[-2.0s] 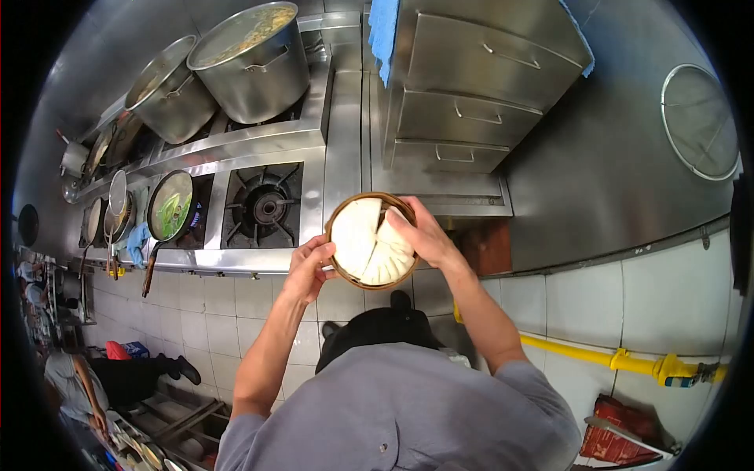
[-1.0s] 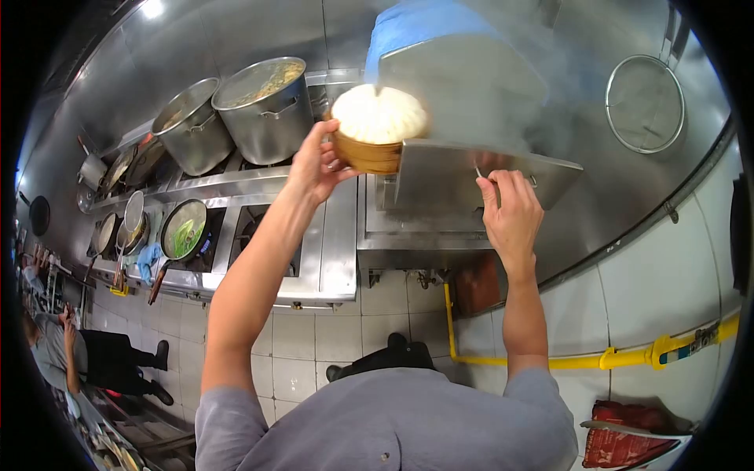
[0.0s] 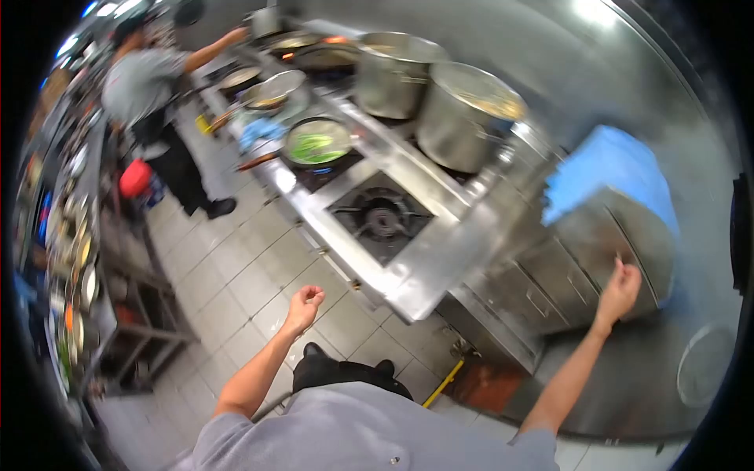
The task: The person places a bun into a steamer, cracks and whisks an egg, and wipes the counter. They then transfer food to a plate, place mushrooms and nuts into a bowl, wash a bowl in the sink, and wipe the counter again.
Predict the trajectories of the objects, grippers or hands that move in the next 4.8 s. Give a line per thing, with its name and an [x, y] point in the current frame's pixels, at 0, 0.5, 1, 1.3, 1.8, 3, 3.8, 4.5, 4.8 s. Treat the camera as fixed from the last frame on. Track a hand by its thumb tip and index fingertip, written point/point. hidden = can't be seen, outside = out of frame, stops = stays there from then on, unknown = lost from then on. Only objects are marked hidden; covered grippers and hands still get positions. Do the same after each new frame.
steel steamer drawer with handle: [610, 261] [566, 269] hidden hidden hidden hidden hidden hidden hidden
left hand: [322, 295]/[321, 294] [196, 334]/[198, 336] [137, 399]/[138, 400] [143, 436]/[144, 437] unknown
right hand: [621, 260]/[625, 268] [402, 231]/[405, 228] [136, 280]/[136, 279] [72, 341]/[71, 337] unknown

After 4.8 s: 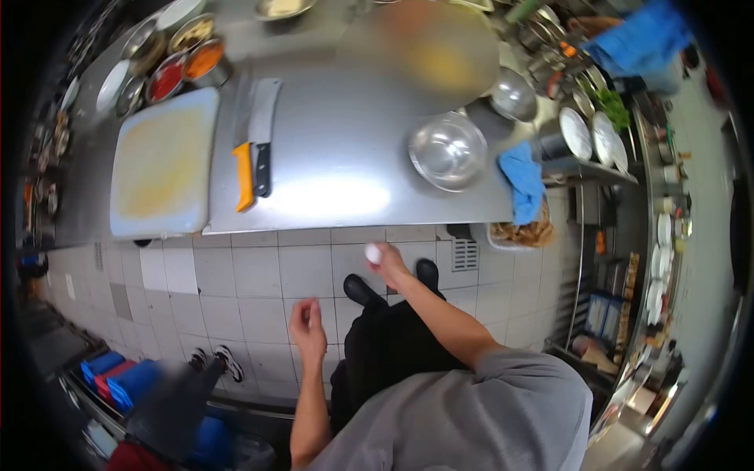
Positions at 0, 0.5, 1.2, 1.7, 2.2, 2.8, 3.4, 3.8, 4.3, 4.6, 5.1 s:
white egg: [373, 253] [613, 170] [606, 165] [603, 173] [630, 166] [640, 191] hidden hidden hidden hidden hidden
steel mixing bowl: [448, 151] [455, 154] [583, 164] [602, 172] [604, 168] [597, 130] [573, 116] [552, 136] [491, 161] [439, 170] [438, 171]
long wooden chopsticks: hidden hidden hidden hidden hidden hidden hidden outside [636, 67] [666, 132] [505, 171]
left hand: [314, 304]/[316, 303] [431, 163]/[422, 167] [568, 168]/[563, 172] [587, 170]/[584, 171] [591, 164]/[586, 165] [590, 130]/[584, 125] [564, 138]/[561, 134] [543, 176]/[538, 169] [480, 205]/[478, 203] [422, 203]/[422, 211] [418, 196]/[413, 211]
right hand: [377, 242]/[369, 245] [609, 166]/[619, 161] [603, 175]/[609, 158] [600, 180]/[607, 165] [627, 169]/[631, 160] [641, 189]/[643, 175] [616, 29]/[611, 22] outside [650, 29]/[643, 28] [706, 165]/[700, 158] [523, 168]/[518, 164]

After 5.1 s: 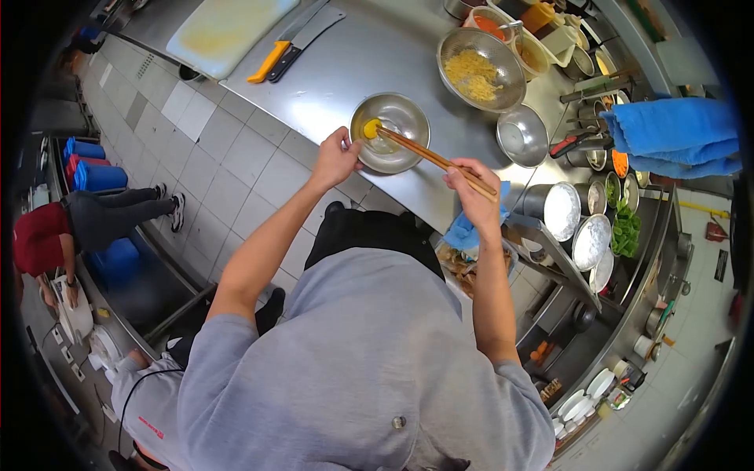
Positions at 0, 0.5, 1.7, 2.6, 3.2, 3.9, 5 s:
long wooden chopsticks: [437, 161] [446, 171] [444, 184] [447, 190] [457, 188] [450, 189] [451, 189]
right hand: [456, 169]/[455, 165] [468, 177]/[463, 174] [471, 188]/[467, 182] [476, 191]/[471, 186] stops

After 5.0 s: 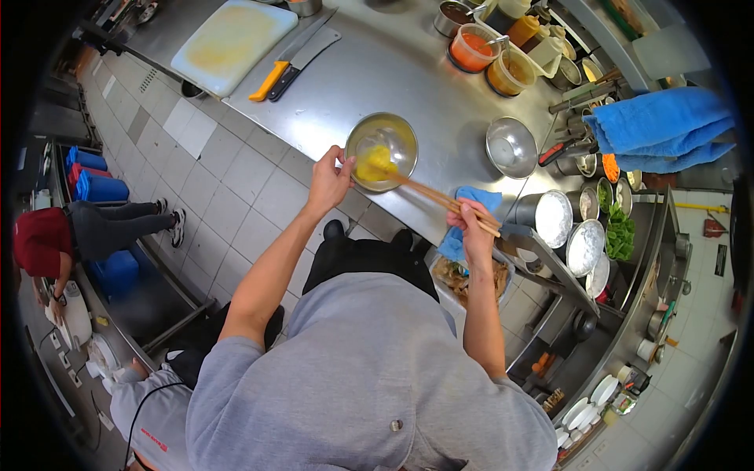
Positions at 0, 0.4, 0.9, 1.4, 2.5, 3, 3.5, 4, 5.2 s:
right hand: [462, 205]/[458, 200] [469, 201]/[464, 197] [463, 202]/[457, 198] [466, 199]/[460, 196] [464, 201]/[459, 197] [466, 200]/[461, 195] [468, 199]/[462, 194] [464, 196]/[458, 191] [471, 190]/[464, 185]

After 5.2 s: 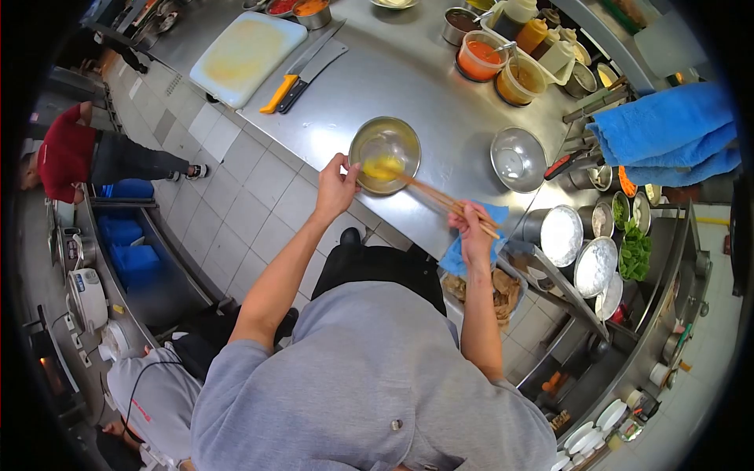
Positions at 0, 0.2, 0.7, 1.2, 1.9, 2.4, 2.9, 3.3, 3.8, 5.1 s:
steel mixing bowl: [384, 154] [385, 154] [381, 139] [369, 105] [373, 96] [373, 96] [378, 96] [379, 97] [368, 103] hidden
long wooden chopsticks: [448, 203] [453, 199] [438, 188] [415, 153] [411, 138] [404, 149] [411, 153] [420, 157] [420, 169] [481, 233]
left hand: [359, 164]/[349, 171] [361, 165]/[351, 173] [354, 146]/[346, 153] [344, 107]/[335, 112] [347, 97]/[339, 102] [348, 97]/[339, 102] [352, 97]/[343, 102] [352, 100]/[343, 106] [335, 103]/[328, 109] outside
right hand: [468, 205]/[462, 200] [470, 201]/[465, 197] [466, 189]/[461, 186] [434, 162]/[431, 160] [426, 154]/[423, 153] [431, 157]/[428, 154] [431, 161]/[430, 158] [444, 170]/[444, 166] [449, 192]/[452, 186] [492, 272]/[495, 266]

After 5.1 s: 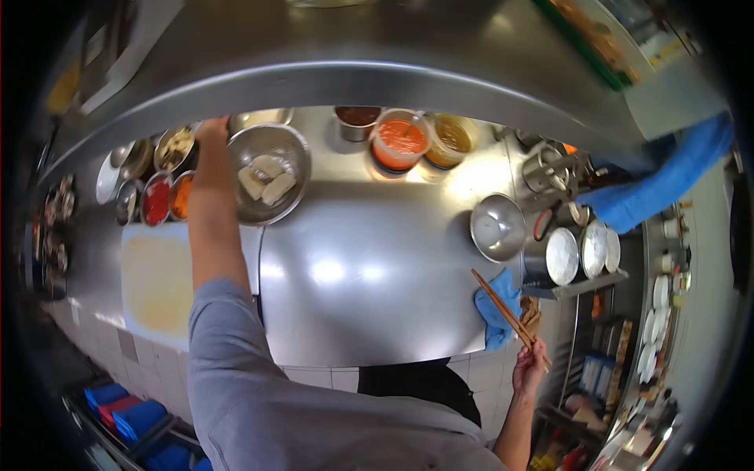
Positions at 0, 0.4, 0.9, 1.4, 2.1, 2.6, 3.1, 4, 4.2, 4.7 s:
long wooden chopsticks: [510, 318] [540, 353] [650, 261] hidden hidden hidden hidden hidden hidden hidden
small blue wiping cloth: [498, 309] [498, 309] [498, 309] [501, 300] [475, 301] [474, 304] [475, 305] [475, 312] stops
left hand: [224, 114]/[213, 108] [218, 118]/[210, 119] [334, 137]/[325, 131] [524, 327]/[523, 314] [491, 308]/[488, 303] [494, 306]/[488, 302] [493, 305]/[488, 302] [323, 422]/[321, 422] [253, 432]/[252, 433] [65, 348]/[63, 345]
right hand: [540, 343]/[537, 335] [563, 374]/[561, 368] [673, 277]/[670, 273] [611, 122]/[606, 115] [578, 163]/[572, 155] [591, 148]/[584, 141] [589, 149]/[581, 140] [606, 197]/[598, 184] [539, 250]/[544, 240] [245, 248]/[244, 247]

